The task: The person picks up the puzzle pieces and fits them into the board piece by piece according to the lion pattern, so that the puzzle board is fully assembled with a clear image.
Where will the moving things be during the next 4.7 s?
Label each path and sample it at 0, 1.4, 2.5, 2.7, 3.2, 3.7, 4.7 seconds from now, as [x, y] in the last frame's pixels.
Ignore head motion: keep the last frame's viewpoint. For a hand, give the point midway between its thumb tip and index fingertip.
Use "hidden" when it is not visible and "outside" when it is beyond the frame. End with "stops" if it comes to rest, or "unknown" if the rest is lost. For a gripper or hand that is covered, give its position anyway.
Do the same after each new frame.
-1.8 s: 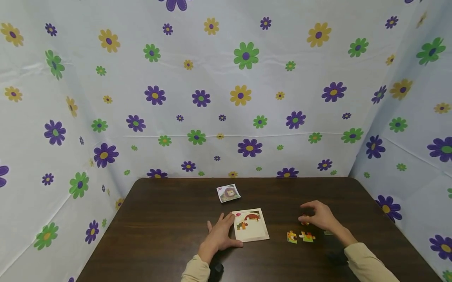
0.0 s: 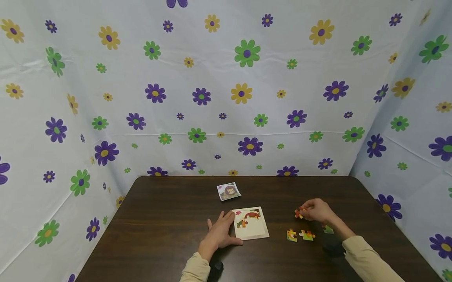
red and orange lion mane puzzle piece: [299, 213] [257, 220] [251, 223] stops
right hand: [303, 214] [258, 221] [249, 221] stops

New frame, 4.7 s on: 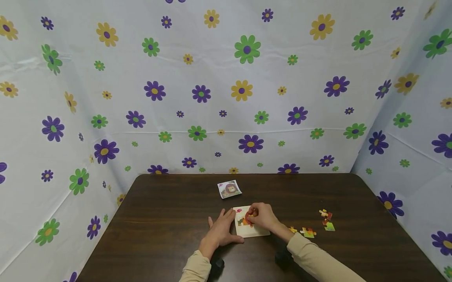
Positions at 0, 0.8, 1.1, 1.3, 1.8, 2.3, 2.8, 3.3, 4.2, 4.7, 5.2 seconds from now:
yellow and red lion face puzzle piece: [326, 214] [326, 214] [326, 214] [326, 214] [326, 214] [326, 214] hidden hidden [326, 213] [327, 212] [313, 201]
right hand: [248, 218] [248, 223] [248, 222] [248, 222] [251, 211] [269, 199] [295, 204] [313, 207] [330, 216] [333, 216] [317, 205]

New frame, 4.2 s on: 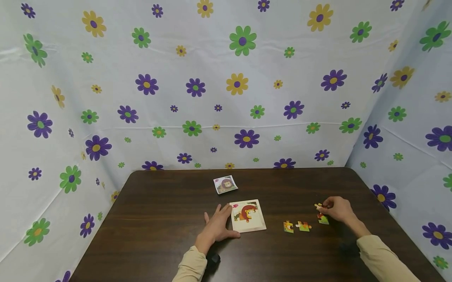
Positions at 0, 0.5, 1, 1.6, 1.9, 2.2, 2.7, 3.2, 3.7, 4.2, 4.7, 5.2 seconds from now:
yellow and red lion face puzzle piece: [321, 208] [322, 206] [308, 196] [278, 199] [265, 204] [258, 211] [253, 213] stops
right hand: [325, 210] [328, 210] [312, 200] [280, 200] [266, 206] [259, 211] [254, 214] [254, 214] [252, 215] stops

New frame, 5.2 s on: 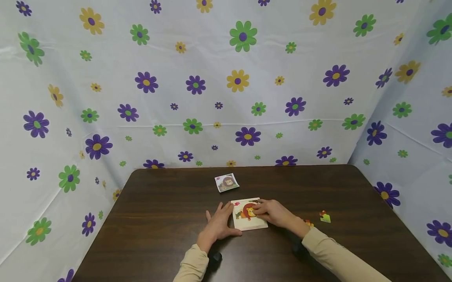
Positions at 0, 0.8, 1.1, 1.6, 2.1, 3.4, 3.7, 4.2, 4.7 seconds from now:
orange and green lion cub puzzle piece: [290, 226] [290, 226] [290, 226] [290, 226] [289, 225] [249, 217] [245, 218] [244, 220] [241, 221]
right hand: [255, 216] [264, 202] [281, 204] [292, 226] [289, 229] [248, 214] [245, 213] [244, 217] [243, 218]

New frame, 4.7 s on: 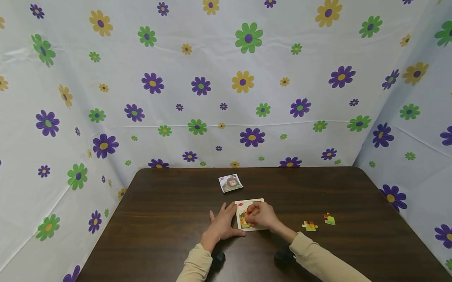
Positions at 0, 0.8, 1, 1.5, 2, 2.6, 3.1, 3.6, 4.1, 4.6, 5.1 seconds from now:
yellow and green lion body puzzle piece: [309, 226] [309, 226] [309, 226] [309, 226] [309, 226] [309, 226] [309, 226] [309, 226] [307, 225] [293, 216] [259, 219]
right hand: [246, 218] [244, 227] [243, 227] [243, 225] [243, 224] [253, 217] [288, 215] [311, 228] [311, 229] [298, 218] [265, 218]

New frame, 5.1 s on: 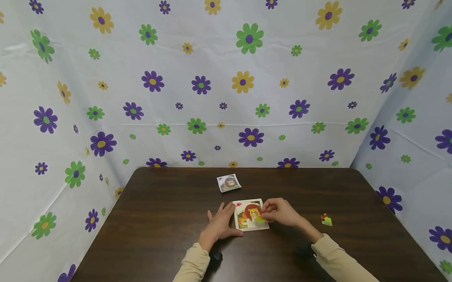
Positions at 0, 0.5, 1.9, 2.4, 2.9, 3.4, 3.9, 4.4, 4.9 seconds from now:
right hand: [263, 218] [254, 221] [252, 226] [252, 227] [251, 224] [258, 222] [314, 213] [331, 226] [329, 226]

